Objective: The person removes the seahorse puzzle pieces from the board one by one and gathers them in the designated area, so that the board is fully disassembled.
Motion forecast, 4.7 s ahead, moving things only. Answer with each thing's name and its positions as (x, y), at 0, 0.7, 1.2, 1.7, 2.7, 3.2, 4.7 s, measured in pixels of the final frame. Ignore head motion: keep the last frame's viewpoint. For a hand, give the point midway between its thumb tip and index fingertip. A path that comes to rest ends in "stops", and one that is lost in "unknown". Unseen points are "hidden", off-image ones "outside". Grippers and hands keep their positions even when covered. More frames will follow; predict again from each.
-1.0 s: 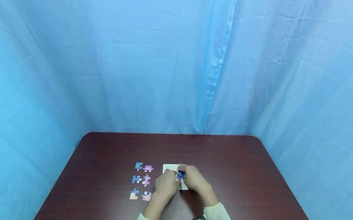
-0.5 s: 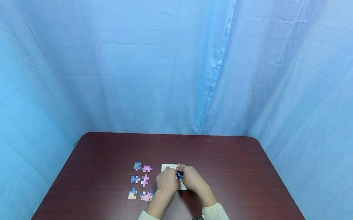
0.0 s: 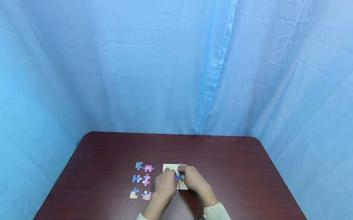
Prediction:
blue-purple edge puzzle piece: (179, 177) (170, 175) (161, 175) (158, 178) (158, 178) hidden (157, 179)
left hand: (178, 178) (170, 174) (162, 173) (159, 175) (158, 175) (168, 177) (188, 176)

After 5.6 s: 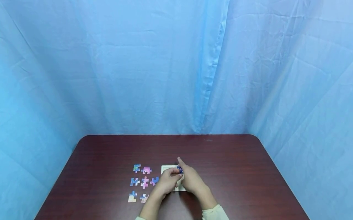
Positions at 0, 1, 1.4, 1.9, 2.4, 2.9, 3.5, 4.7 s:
blue corner puzzle piece: (180, 170) (174, 170) (168, 169) (159, 169) (155, 170) stops
left hand: (184, 172) (178, 171) (172, 170) (166, 171) (161, 173) (160, 175) stops

